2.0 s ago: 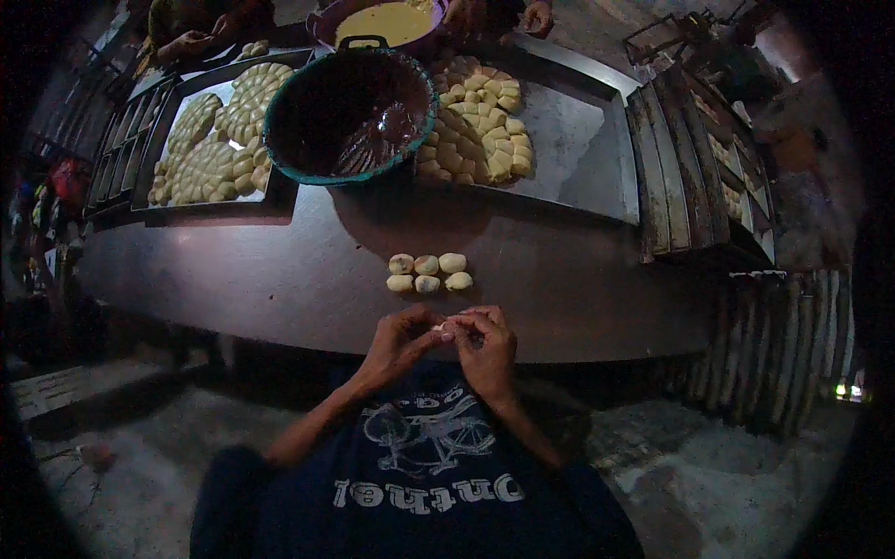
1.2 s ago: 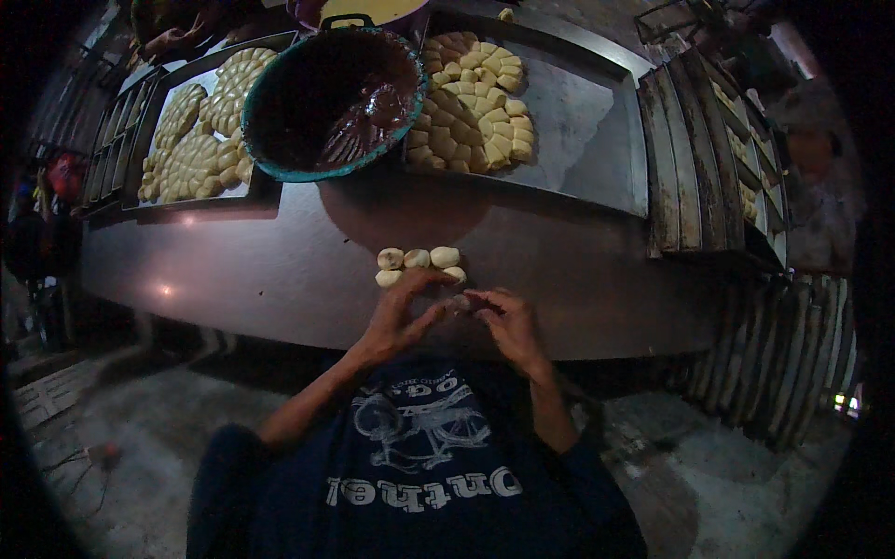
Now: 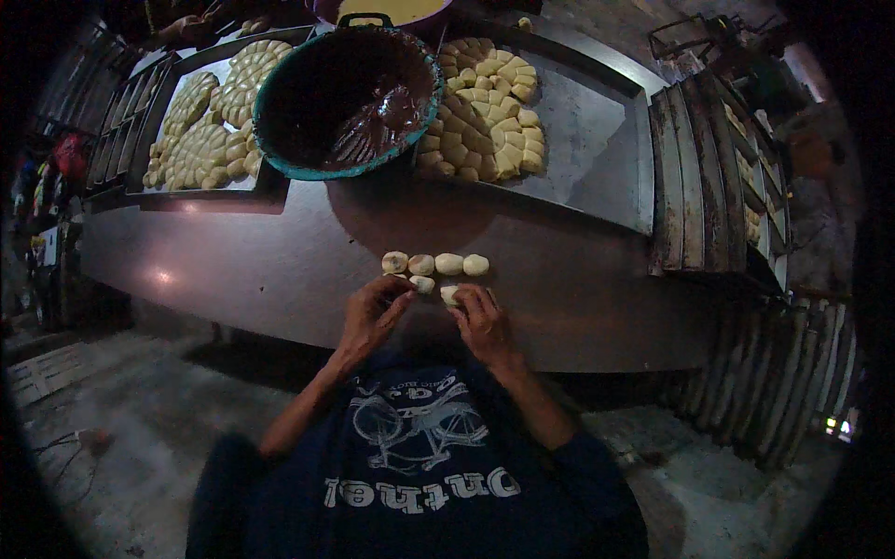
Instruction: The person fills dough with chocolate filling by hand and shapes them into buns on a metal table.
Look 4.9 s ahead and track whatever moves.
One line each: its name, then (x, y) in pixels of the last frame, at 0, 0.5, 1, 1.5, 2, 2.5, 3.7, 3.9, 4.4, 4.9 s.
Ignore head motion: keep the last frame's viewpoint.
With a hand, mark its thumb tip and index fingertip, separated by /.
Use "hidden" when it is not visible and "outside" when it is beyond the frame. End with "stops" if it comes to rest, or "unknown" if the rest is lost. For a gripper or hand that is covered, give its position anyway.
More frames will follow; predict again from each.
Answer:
pale filled dough bun: (450, 295) (450, 307) (444, 305) (435, 295) (434, 304) (439, 318) (445, 285) stops
pale dough piece: hidden hidden hidden hidden hidden hidden hidden hidden (533, 147) (544, 120)
left hand: (409, 296)/(409, 291) (441, 311)/(454, 300) (440, 320)/(446, 291) (434, 303)/(435, 276) (421, 288)/(433, 289) (430, 315)/(438, 309) (412, 294)/(411, 260) (415, 293)/(415, 261) (393, 275)/(391, 252) (386, 268)/(388, 252)
right hand: (455, 309)/(456, 292) (444, 335)/(467, 314) (455, 320)/(462, 301) (454, 304)/(454, 295) (442, 320)/(439, 305) (443, 317)/(442, 299) (458, 298)/(451, 282) (455, 301)/(446, 286) (553, 152)/(551, 145) (545, 117)/(545, 107)

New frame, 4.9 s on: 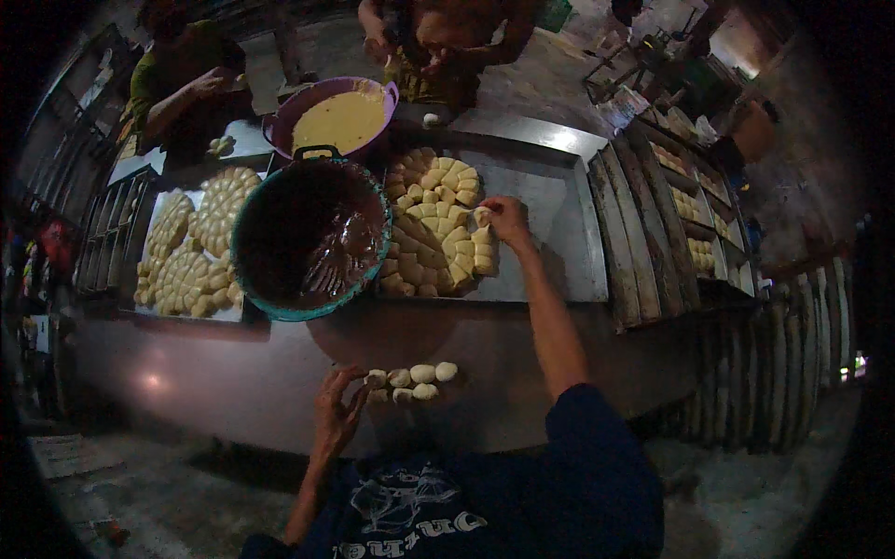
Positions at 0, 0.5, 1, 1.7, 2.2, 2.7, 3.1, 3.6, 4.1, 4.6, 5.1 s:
pale dough piece: (482, 217) (461, 282) (415, 410) (352, 246) (344, 244) (363, 309) (414, 351) (417, 388) (404, 384) stops
left hand: (364, 388)/(362, 375) (426, 363)/(417, 338) (430, 434)/(424, 370) (347, 387)/(348, 378) (342, 380)/(344, 371) (340, 341)/(365, 328) (372, 354)/(390, 352) (402, 399)/(402, 385) (390, 370)/(405, 360) (409, 392)/(413, 368) (405, 381)/(414, 371)
right hand: (483, 214)/(481, 204) (420, 358)/(400, 341) (403, 384)/(390, 369) (362, 256)/(360, 252) (358, 247)/(357, 248) (373, 326)/(353, 275) (435, 365)/(434, 329) (429, 394)/(423, 372) (412, 397)/(405, 375) (423, 383)/(424, 369) (421, 403)/(415, 386)

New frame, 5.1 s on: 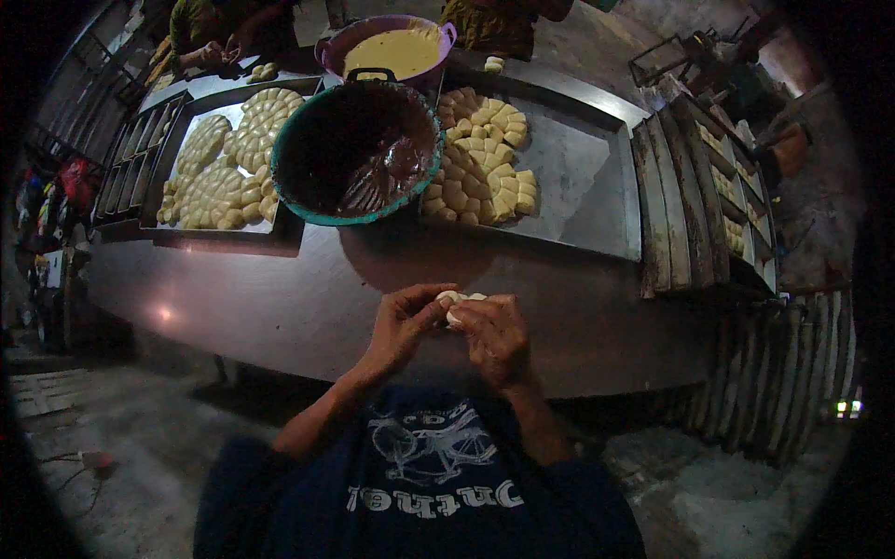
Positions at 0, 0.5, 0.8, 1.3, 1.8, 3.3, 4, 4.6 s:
cluster of filled dough buns: (418, 306) (418, 306) (418, 306) (418, 306) (429, 308) (776, 269) (771, 267) (766, 265)
pale filled dough bun: (477, 298) (477, 298) (477, 298) (477, 298) (468, 301) (774, 274) hidden hidden
pale filled dough bun: (454, 322) (454, 322) (454, 322) (454, 322) (451, 322) (771, 272) hidden hidden
pale dough piece: (449, 302) (468, 302) (471, 308) (476, 317) (469, 322) hidden hidden hidden
left hand: (445, 299)/(455, 292) (465, 302)/(466, 295) (481, 315)/(478, 280) (418, 333)/(421, 285) (418, 328)/(427, 294) (762, 282)/(751, 261) (762, 270)/(763, 256) (539, 355)/(544, 341)
right hand: (458, 324)/(457, 303) (476, 301)/(476, 301) (489, 310)/(488, 289) (482, 329)/(480, 319) (447, 342)/(448, 291) (762, 285)/(760, 264) (755, 267)/(759, 249) (579, 327)/(592, 307)

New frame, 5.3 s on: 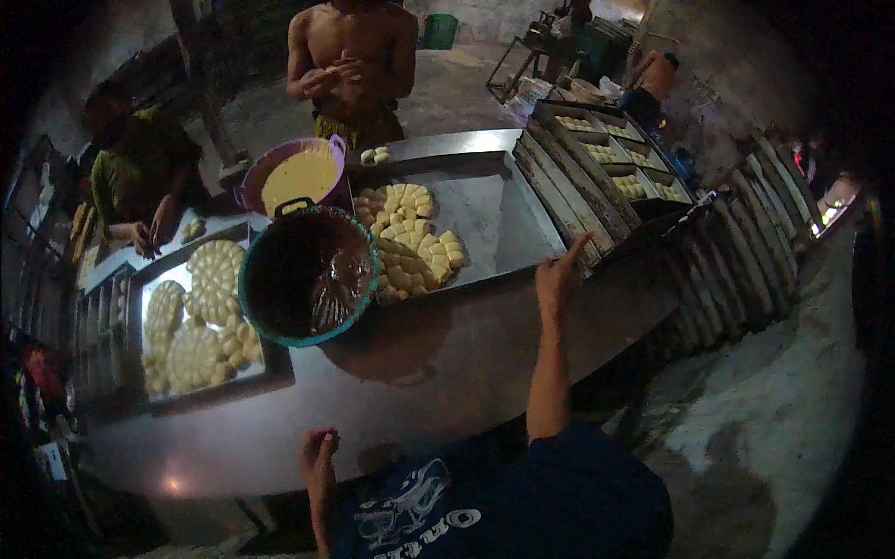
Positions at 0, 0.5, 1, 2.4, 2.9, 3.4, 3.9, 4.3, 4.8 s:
soft yellowish dough piece: (457, 260) (457, 260) (457, 260) (457, 253) (467, 267) (475, 281) (396, 394) (363, 404) (329, 348)
left hand: (330, 437)/(331, 433) (332, 407)/(334, 406) (347, 427)/(347, 426) (291, 435)/(297, 433) (268, 431)/(274, 429) (377, 412)/(381, 411) (358, 355)/(405, 347) (329, 390)/(349, 374) (368, 404)/(358, 398)
right hand: (551, 258)/(592, 232) (521, 282)/(548, 249) (461, 269)/(453, 243) (472, 260)/(466, 243) (481, 264)/(480, 258) (501, 286)/(491, 286) (409, 407)/(402, 381) (376, 410)/(377, 396) (353, 432)/(345, 414)

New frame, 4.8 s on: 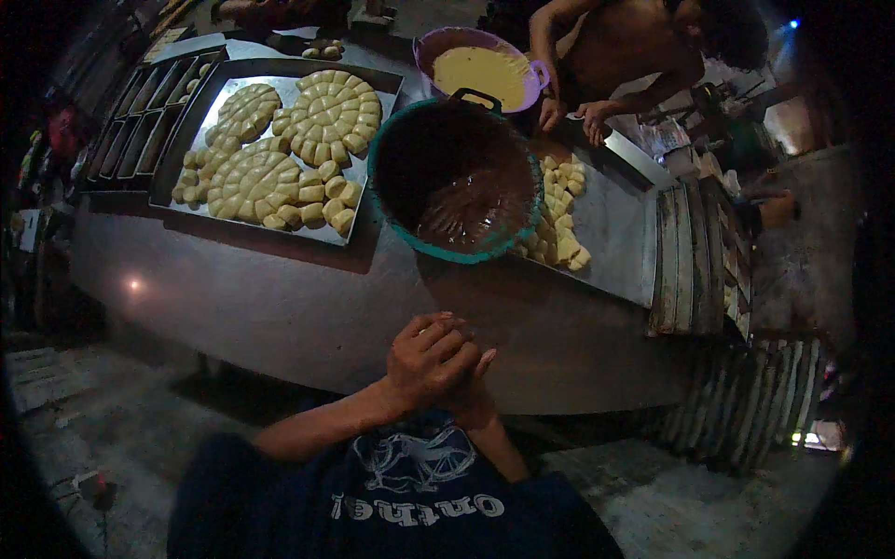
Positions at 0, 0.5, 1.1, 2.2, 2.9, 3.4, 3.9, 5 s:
soft yellowish dough piece: (474, 280) (491, 209) (458, 242) (448, 250) (444, 301) (425, 322) (411, 335) (428, 322)
left hand: (474, 355)/(472, 345) (421, 338)/(426, 316) (373, 318)/(377, 312) (408, 280)/(436, 277) (426, 290)/(431, 288) (415, 327)/(416, 315) (409, 320)/(414, 323) (423, 321)/(428, 306)
right hand: (431, 369)/(432, 346) (503, 245)/(490, 217) (472, 240)/(466, 238) (459, 272)/(454, 210) (461, 323)/(468, 293) (432, 337)/(435, 312) (435, 342)/(437, 331) (434, 328)/(441, 317)

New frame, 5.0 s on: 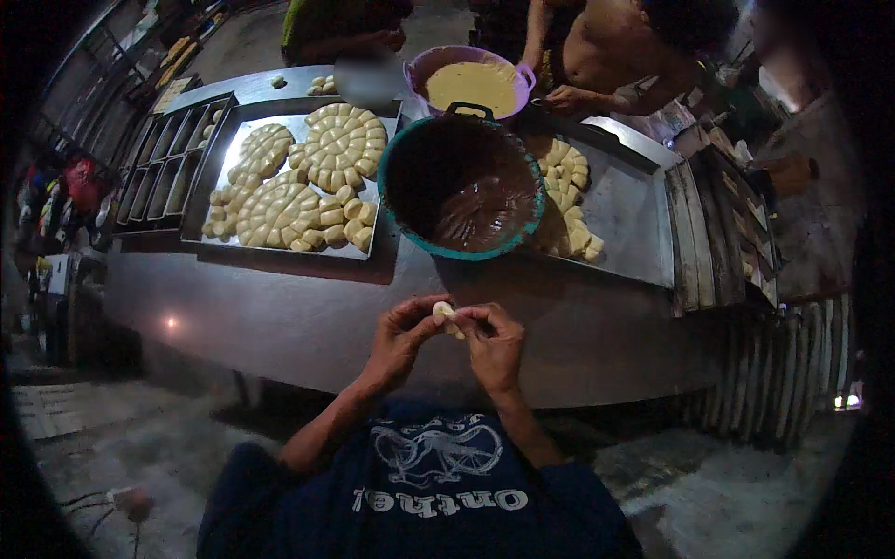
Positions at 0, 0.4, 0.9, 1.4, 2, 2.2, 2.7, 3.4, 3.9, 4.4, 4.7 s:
soft yellowish dough piece: (446, 317) (434, 335) (402, 330) (366, 352) (339, 319) stops
small yellowish dough piece: (362, 239) (362, 239) (362, 239) (362, 239) (362, 239) (362, 239) (328, 255) (408, 252) (476, 251) (506, 94) (490, 103)
left hand: (441, 316)/(446, 303) (424, 323)/(434, 318) (393, 333)/(398, 331) (368, 351)/(356, 316) (272, 329)/(264, 303) (272, 330)/(265, 309) (274, 326)/(279, 314) (448, 348)/(442, 327) (429, 322)/(433, 300) (338, 304)/(345, 302) (320, 296)/(326, 295)
right hand: (453, 323)/(459, 312) (438, 337)/(436, 318) (407, 332)/(408, 328) (377, 347)/(379, 329) (359, 335)/(342, 322) (363, 271)/(351, 260) (338, 255)/(337, 247) (415, 363)/(414, 334) (485, 273)/(473, 240) (507, 98)/(509, 97) (496, 112)/(493, 108)

